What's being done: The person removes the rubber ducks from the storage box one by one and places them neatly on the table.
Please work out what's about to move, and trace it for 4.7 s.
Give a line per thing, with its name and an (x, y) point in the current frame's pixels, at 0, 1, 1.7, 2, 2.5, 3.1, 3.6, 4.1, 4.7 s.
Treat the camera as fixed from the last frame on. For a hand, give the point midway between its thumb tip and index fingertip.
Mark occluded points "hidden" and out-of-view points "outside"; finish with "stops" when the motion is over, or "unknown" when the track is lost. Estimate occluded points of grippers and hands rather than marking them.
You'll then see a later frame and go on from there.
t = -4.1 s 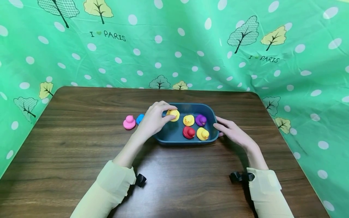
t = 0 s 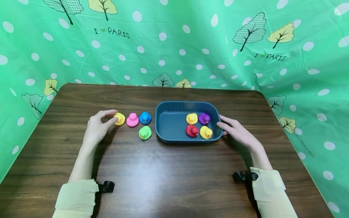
red rubber duck: (192, 131) (192, 131) (192, 131) (192, 131) (192, 131) (193, 131) (193, 131) (191, 128) (180, 120)
left hand: (121, 115) (156, 100) (190, 110) (199, 117) (203, 123) (204, 129) (203, 130) (200, 126) (189, 119)

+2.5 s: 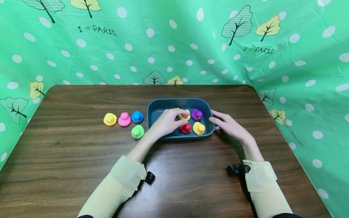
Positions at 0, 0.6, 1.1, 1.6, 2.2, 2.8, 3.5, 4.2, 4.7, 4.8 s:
red rubber duck: (185, 128) (186, 128) (185, 128) (183, 124) (171, 118) (147, 109) (117, 113) (98, 116) (95, 118) (95, 119)
left hand: (194, 119) (196, 125) (196, 127) (192, 122) (180, 116) (153, 107) (121, 109) (100, 112) (97, 114) (97, 114)

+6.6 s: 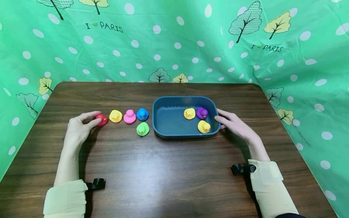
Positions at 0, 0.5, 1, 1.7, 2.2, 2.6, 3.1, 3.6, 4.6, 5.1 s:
left hand: (104, 115) (102, 109) (124, 99) (168, 99) (189, 102) (196, 105) (197, 108) (197, 110) (196, 111) (193, 109)

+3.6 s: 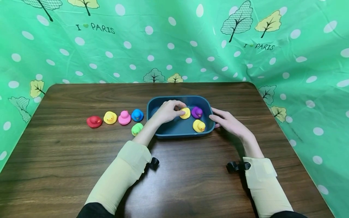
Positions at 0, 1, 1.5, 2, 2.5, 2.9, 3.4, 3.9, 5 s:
yellow rubber duck: (185, 113) (184, 113) (181, 110) (177, 106) (157, 102) (144, 102) (123, 111) (116, 120) (119, 132)
left hand: (192, 110) (191, 111) (188, 109) (183, 104) (163, 99) (147, 100) (125, 110) (119, 120) (122, 131)

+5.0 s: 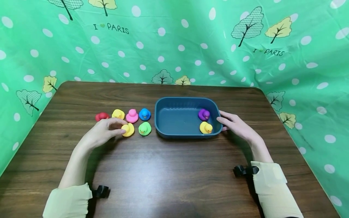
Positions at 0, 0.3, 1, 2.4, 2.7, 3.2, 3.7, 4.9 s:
yellow rubber duck: (206, 128) (206, 128) (206, 128) (206, 128) (206, 128) (206, 128) (207, 128) (197, 121)
left hand: (131, 129) (132, 129) (131, 122) (207, 116) (214, 120) (216, 124) (217, 127) (208, 120)

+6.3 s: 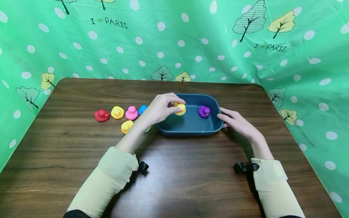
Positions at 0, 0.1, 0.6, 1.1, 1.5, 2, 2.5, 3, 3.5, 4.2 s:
yellow rubber duck: (180, 109) (177, 107) (163, 104) (137, 102) (124, 106) (110, 111) (108, 117) (108, 123) (110, 126) (110, 127)
left hand: (189, 107) (187, 106) (170, 102) (143, 99) (130, 102) (116, 107) (112, 114) (114, 120) (116, 124) (116, 124)

